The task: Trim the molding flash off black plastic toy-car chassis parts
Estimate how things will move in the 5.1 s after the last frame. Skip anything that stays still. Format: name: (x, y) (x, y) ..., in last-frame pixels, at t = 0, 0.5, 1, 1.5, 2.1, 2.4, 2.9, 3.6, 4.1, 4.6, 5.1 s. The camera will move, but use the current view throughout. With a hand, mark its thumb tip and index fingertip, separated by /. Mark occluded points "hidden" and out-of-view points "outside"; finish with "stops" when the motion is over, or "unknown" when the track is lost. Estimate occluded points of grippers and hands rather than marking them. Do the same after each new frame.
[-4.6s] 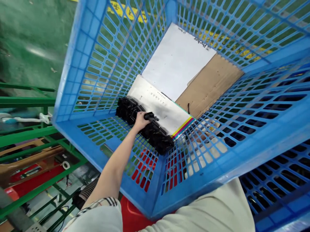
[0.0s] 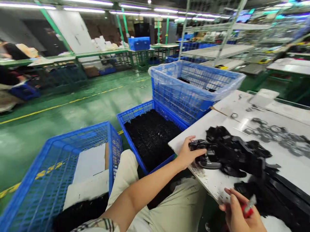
red utility knife: (248, 208) (224, 184) (208, 168) (205, 172) (193, 180) (185, 184) (186, 187) (220, 208) (214, 197) (212, 195) (213, 195)
black plastic toy-car chassis: (199, 146) (191, 138) (182, 131) (176, 131) (175, 163) (167, 169) (170, 173) (197, 179) (201, 180) stops
left hand: (206, 151)/(195, 137) (192, 139)/(187, 137) (181, 130)/(183, 128) (176, 132)/(176, 128) (171, 166)/(171, 154) (165, 171)/(168, 171) (168, 177)/(171, 157) (200, 191)/(205, 179) (203, 191)/(208, 181) stops

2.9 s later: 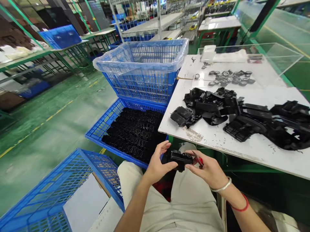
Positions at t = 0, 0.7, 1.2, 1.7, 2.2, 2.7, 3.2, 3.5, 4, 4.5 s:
red utility knife: (199, 160) (234, 158) (224, 152) (221, 151) (222, 151) (220, 152) (217, 153) (218, 154) (224, 157) (218, 156)
black plastic toy-car chassis: (178, 159) (204, 147) (207, 145) stops
left hand: (179, 164)/(171, 142) (213, 155)/(209, 142) (214, 154)/(212, 142) (213, 153)/(212, 142) (213, 154)/(211, 143) stops
right hand: (187, 164)/(185, 153) (233, 155)/(228, 160) (222, 153)/(223, 160) (217, 152)/(221, 159) (217, 153)/(220, 158) (217, 153)/(218, 159) (215, 155)/(216, 160) (215, 154)/(216, 161) (226, 158)/(227, 165) (224, 158)/(222, 164)

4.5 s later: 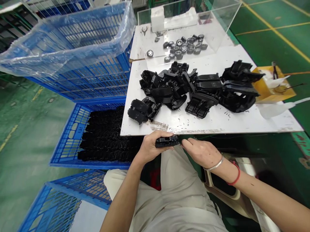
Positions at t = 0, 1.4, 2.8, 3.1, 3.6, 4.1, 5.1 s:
red utility knife: (183, 143) (181, 143) (177, 140) (176, 140) (173, 138) stops
black plastic toy-car chassis: (167, 141) (161, 139) (163, 136) (163, 136) (165, 138) stops
left hand: (174, 149)/(172, 136) (169, 147)/(165, 135) (170, 143)/(166, 132) stops
right hand: (187, 143)/(188, 149) (183, 145)/(182, 147) (185, 142)/(180, 143) (183, 143)/(177, 143) (181, 141)/(176, 141) (182, 142)/(176, 141) (179, 142)/(174, 142)

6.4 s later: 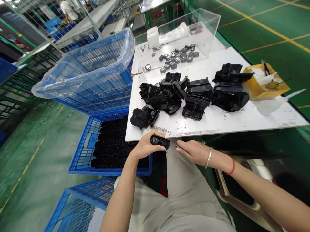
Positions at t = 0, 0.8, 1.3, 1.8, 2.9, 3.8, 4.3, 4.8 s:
red utility knife: (177, 146) (145, 112) (150, 138) hidden (164, 143) (160, 141) (160, 142) (162, 145)
black plastic toy-car chassis: (160, 142) (125, 104) (134, 105) stops
black plastic toy-car chassis: (139, 118) (137, 120) (137, 141) (151, 139) (147, 144) (147, 144) (148, 145) (149, 146)
left hand: (167, 149)/(163, 138) (124, 110)/(123, 105) (118, 127)/(123, 123) (137, 149)/(141, 138) (152, 149)/(149, 139) (152, 149)/(150, 138) (152, 150)/(150, 139) (154, 151)/(151, 140)
right hand: (176, 148)/(182, 152) (139, 118)/(144, 118) (151, 140)/(149, 144) (162, 145)/(157, 144) (160, 146)/(166, 148) (156, 147)/(165, 145) (156, 147)/(164, 147) (161, 147)/(167, 151)

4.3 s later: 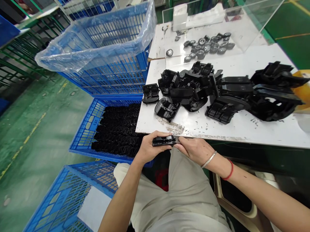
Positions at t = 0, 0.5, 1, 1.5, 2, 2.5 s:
red utility knife: (178, 140) (182, 144) (183, 145) (187, 146) (184, 147) (183, 143)
black plastic toy-car chassis: (165, 140) (166, 143) (166, 143) (165, 143) (170, 154) (164, 140)
left hand: (171, 147)/(170, 135) (173, 150)/(171, 137) (173, 149)/(172, 137) (171, 148)/(168, 135) (177, 167)/(172, 134) (170, 147)/(169, 136)
right hand: (175, 145)/(181, 146) (183, 147)/(186, 151) (185, 146)/(188, 150) (180, 145)/(179, 145) (175, 149)/(172, 145) (183, 145)/(183, 146)

